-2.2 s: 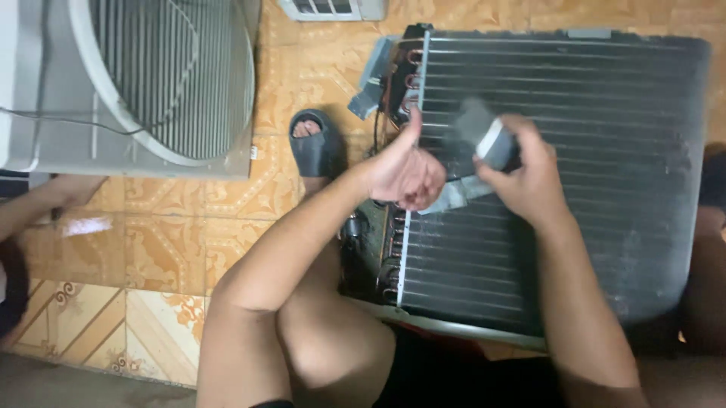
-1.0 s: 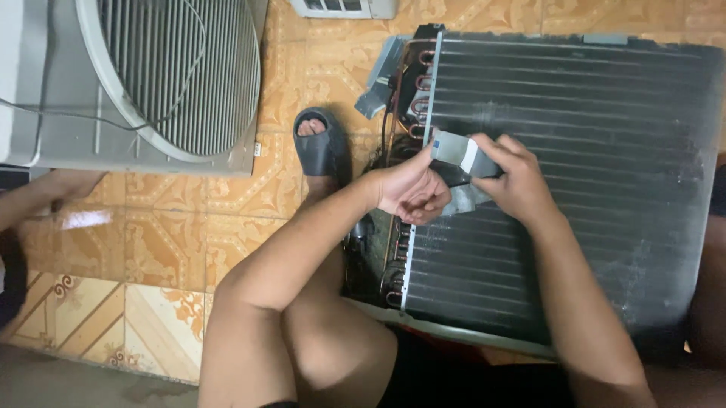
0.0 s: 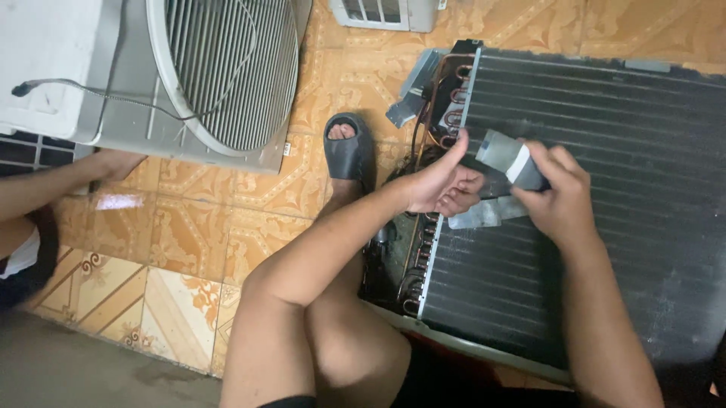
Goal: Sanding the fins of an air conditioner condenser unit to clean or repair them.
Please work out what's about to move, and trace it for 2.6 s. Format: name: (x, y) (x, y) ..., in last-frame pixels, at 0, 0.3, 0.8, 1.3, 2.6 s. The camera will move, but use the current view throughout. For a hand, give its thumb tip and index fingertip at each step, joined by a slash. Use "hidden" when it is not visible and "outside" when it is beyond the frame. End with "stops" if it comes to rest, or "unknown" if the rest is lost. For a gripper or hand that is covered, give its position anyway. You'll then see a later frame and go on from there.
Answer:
gray metal scraper with white tape band: (516, 162) (501, 170) (498, 167) (502, 167) (507, 158)
left hand: (461, 130)/(460, 187) (465, 127)/(461, 187) (472, 133)/(463, 188) (459, 131)/(452, 187) (405, 92)/(454, 108)
right hand: (509, 192)/(519, 143) (504, 195)/(511, 153) (505, 192)/(505, 151) (508, 195)/(513, 148) (500, 185)/(521, 142)

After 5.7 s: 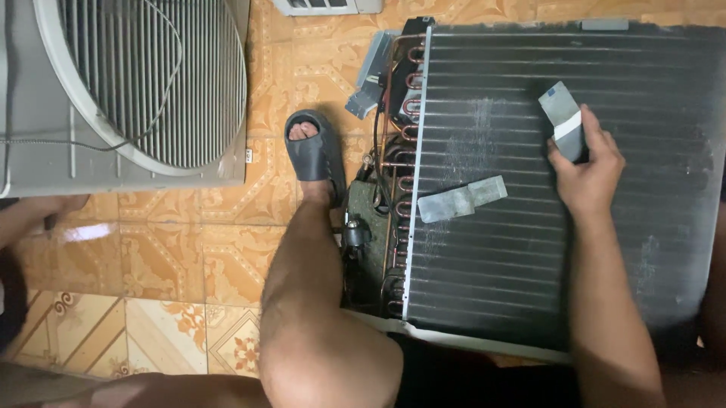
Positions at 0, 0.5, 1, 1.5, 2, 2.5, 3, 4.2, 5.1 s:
gray metal scraper with white tape band: (566, 125) (615, 125) (637, 121) (548, 164) (512, 168) (507, 174) (501, 178) (496, 177) (495, 176)
plain gray metal scraper: (462, 199) (462, 199) (464, 190) (430, 130) (410, 128) (429, 153) (431, 146) (432, 155) (435, 156)
right hand: (552, 145)/(583, 105) (590, 134)/(592, 128) (606, 131)/(605, 126) (511, 158)/(523, 150) (491, 166)/(500, 154) (485, 170)/(504, 161) (475, 174)/(483, 149) (472, 177)/(481, 151) (469, 174)/(477, 150)

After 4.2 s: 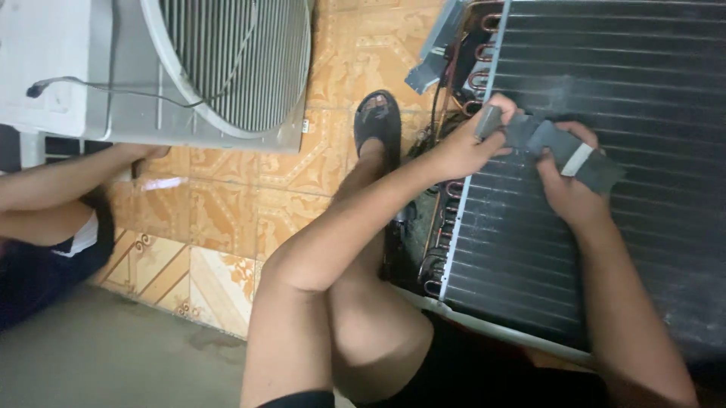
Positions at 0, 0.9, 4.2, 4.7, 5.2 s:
gray metal scraper with white tape band: (575, 158) (574, 156) (598, 154) (590, 153) (575, 155)
plain gray metal scraper: (505, 127) (509, 127) hidden hidden (218, 255)
right hand: (546, 156)/(562, 127) (543, 152)/(557, 126) (565, 152)/(577, 123) (556, 151)/(566, 125) (543, 153)/(554, 128)

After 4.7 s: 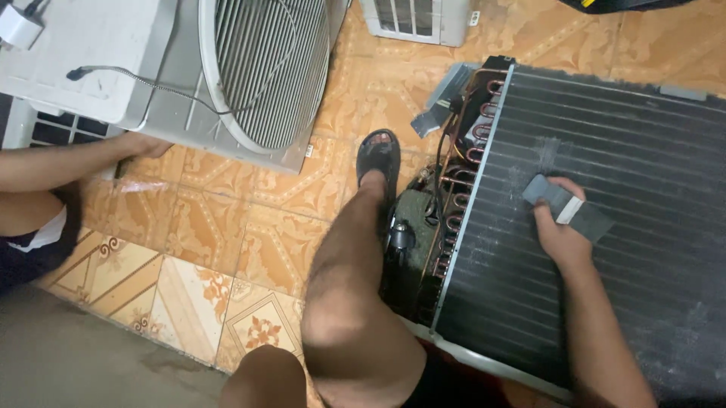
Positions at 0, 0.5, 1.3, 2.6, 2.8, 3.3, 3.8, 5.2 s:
gray metal scraper with white tape band: (568, 209) (555, 209) (561, 208) (553, 206) (556, 208) (559, 208) (548, 207) (546, 192)
plain gray metal scraper: hidden (301, 238) (521, 184) (491, 165) (496, 161) (494, 167) (496, 176) (492, 166)
right hand: (540, 203)/(550, 184) (530, 205)/(540, 184) (535, 201)/(543, 181) (531, 202)/(541, 180) (532, 205)/(542, 181) (534, 202)/(548, 177) (523, 198)/(533, 179) (524, 187)/(535, 165)

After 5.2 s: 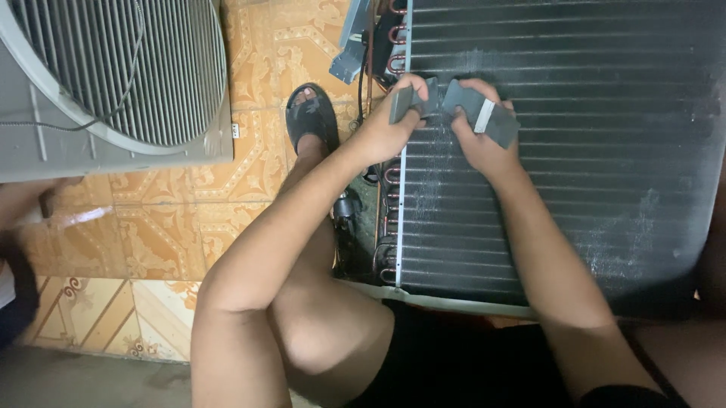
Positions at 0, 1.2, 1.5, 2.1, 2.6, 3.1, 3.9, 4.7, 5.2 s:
gray metal scraper with white tape band: (482, 114) (487, 105) (484, 104) (482, 105) (486, 107) (491, 103) (513, 108) (498, 120) (498, 121)
plain gray metal scraper: (413, 101) (417, 99) (419, 99) (419, 101) (423, 104) (424, 101) (406, 112) (420, 116) (422, 120)
left hand: (413, 113)/(427, 97) (419, 114)/(426, 99) (418, 115)/(428, 97) (418, 117)/(427, 98) (424, 121)/(432, 102) (427, 120)/(430, 96) (417, 132)/(410, 106) (431, 129)/(430, 111) (430, 133)/(433, 115)
right hand: (458, 115)/(463, 86) (469, 98)/(465, 74) (468, 101)/(467, 75) (466, 101)/(464, 79) (466, 102)/(462, 82) (472, 112)/(465, 91) (480, 117)/(491, 86) (475, 119)/(479, 101) (474, 119)/(479, 102)

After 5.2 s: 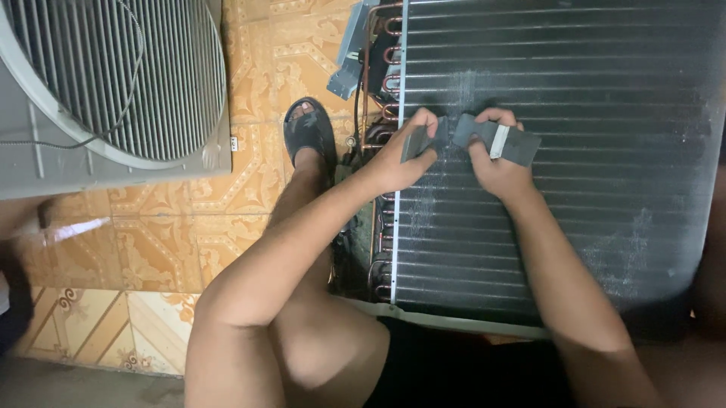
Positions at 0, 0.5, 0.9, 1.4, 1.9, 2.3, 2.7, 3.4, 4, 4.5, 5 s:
gray metal scraper with white tape band: (497, 141) (503, 136) (495, 139) (493, 151) (499, 142) (494, 149) (487, 152) (484, 151) stops
plain gray metal scraper: (422, 139) (380, 131) (346, 152) (403, 155) (406, 128) (406, 138) (411, 144) stops
left hand: (430, 152)/(433, 135) (391, 142)/(394, 135) (369, 167)/(357, 160) (401, 182)/(410, 151) (416, 144)/(417, 124) (417, 155)/(418, 132) (420, 160)/(419, 138) (420, 161)/(422, 137) (419, 161)/(421, 141) (422, 166)/(423, 145) (423, 167)/(422, 143)
right hand: (473, 138)/(477, 121) (483, 136)/(484, 118) (477, 138)/(478, 120) (467, 156)/(475, 121) (464, 142)/(478, 120) (468, 143)/(469, 132) (465, 145)/(464, 135) (463, 144)/(461, 136) (463, 147)/(462, 142) stops

